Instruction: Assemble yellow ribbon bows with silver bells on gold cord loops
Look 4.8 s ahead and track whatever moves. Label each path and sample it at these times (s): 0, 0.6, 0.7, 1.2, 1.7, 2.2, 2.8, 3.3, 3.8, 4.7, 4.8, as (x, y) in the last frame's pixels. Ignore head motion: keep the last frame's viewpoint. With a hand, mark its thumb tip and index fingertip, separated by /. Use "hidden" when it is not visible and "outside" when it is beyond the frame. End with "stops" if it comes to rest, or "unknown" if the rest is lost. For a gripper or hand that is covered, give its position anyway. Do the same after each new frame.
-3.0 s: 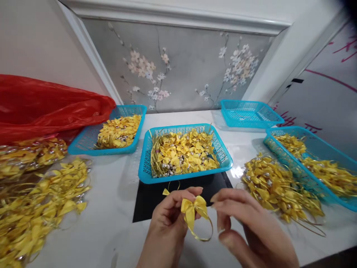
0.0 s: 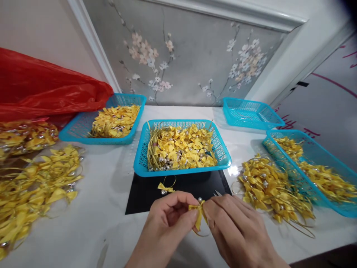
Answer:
left hand: (199, 207)/(200, 210) (203, 211)/(203, 212) (203, 211)/(202, 215) (200, 209)/(201, 209) (204, 213)/(206, 209) (194, 209)/(204, 212) (189, 194)/(195, 211) (194, 211)/(196, 197) (200, 209)/(203, 213) (178, 193)/(196, 203) (188, 199)/(196, 198)
right hand: (210, 214)/(202, 214) (211, 214)/(201, 214) (209, 215)/(200, 213) (210, 210)/(205, 209) (208, 207)/(207, 218) (211, 210)/(210, 221) (211, 206)/(207, 215) (211, 210)/(208, 217) (216, 212)/(209, 214) (208, 212)/(204, 215) (209, 211)/(205, 213)

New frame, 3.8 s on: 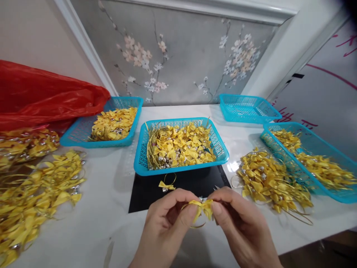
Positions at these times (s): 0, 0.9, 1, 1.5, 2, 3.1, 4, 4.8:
yellow ribbon bow with silver bell and gold loop: (202, 207) (195, 202) (196, 202) (197, 201) (198, 209) (178, 197) (169, 217) (188, 221)
left hand: (197, 203)/(201, 206) (175, 189)/(193, 197) (185, 194)/(193, 192) (198, 206)/(199, 199) (205, 211)/(203, 215) (188, 208)/(187, 201) (182, 228)/(178, 215) (186, 211)/(187, 215)
right hand: (213, 205)/(207, 207) (205, 206)/(201, 208) (206, 205)/(203, 206) (204, 207)/(201, 203) (217, 205)/(202, 204) (201, 198)/(189, 181) (191, 214)/(179, 213) (194, 207)/(190, 217)

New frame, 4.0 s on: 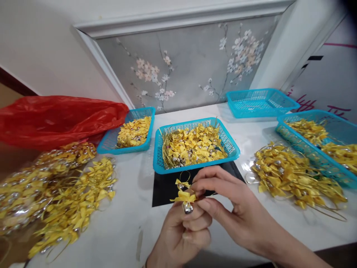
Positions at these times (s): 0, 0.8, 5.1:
yellow ribbon bow with silver bell and gold loop: (185, 200) (201, 205) (118, 175)
left hand: (196, 209)/(193, 200) (199, 197)/(201, 201) unknown
right hand: (203, 199)/(192, 197) (206, 194)/(203, 202) (203, 151)/(203, 155)

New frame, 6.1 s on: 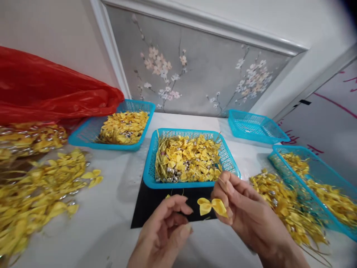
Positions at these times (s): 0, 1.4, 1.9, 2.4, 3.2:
yellow ribbon bow without bell: (212, 207) (199, 241) (196, 245) (191, 236) (175, 215)
thin gold cord piece: (221, 183) (208, 229) (207, 238) (212, 228) (211, 229)
right hand: (224, 182)/(225, 190) (215, 244)/(209, 229) (212, 240)/(207, 240) (221, 232)/(211, 227) (218, 218)/(220, 237)

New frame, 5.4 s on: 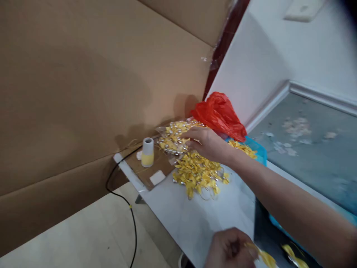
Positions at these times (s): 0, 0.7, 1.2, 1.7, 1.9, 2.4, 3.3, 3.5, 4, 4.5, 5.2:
yellow ribbon bow without bell: (263, 257) outside outside outside outside outside outside outside outside outside outside
left hand: (253, 239)/(255, 245) outside outside outside outside outside outside outside outside outside outside
right hand: (187, 141)/(179, 139) outside outside outside outside outside outside outside outside outside outside

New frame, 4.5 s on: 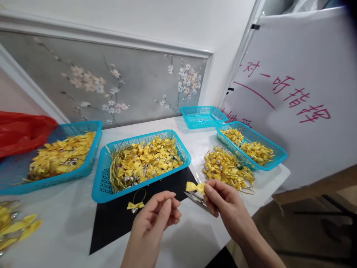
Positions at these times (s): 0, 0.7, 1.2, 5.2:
yellow ribbon bow without bell: (196, 188) (174, 208) (175, 209) (177, 126)
left hand: (173, 199)/(175, 197) (172, 203)/(164, 203) (172, 205)/(170, 211) (148, 203)/(151, 216)
right hand: (204, 183)/(205, 198) (182, 211)/(181, 223) (181, 205)/(176, 207) (160, 155)/(164, 163)

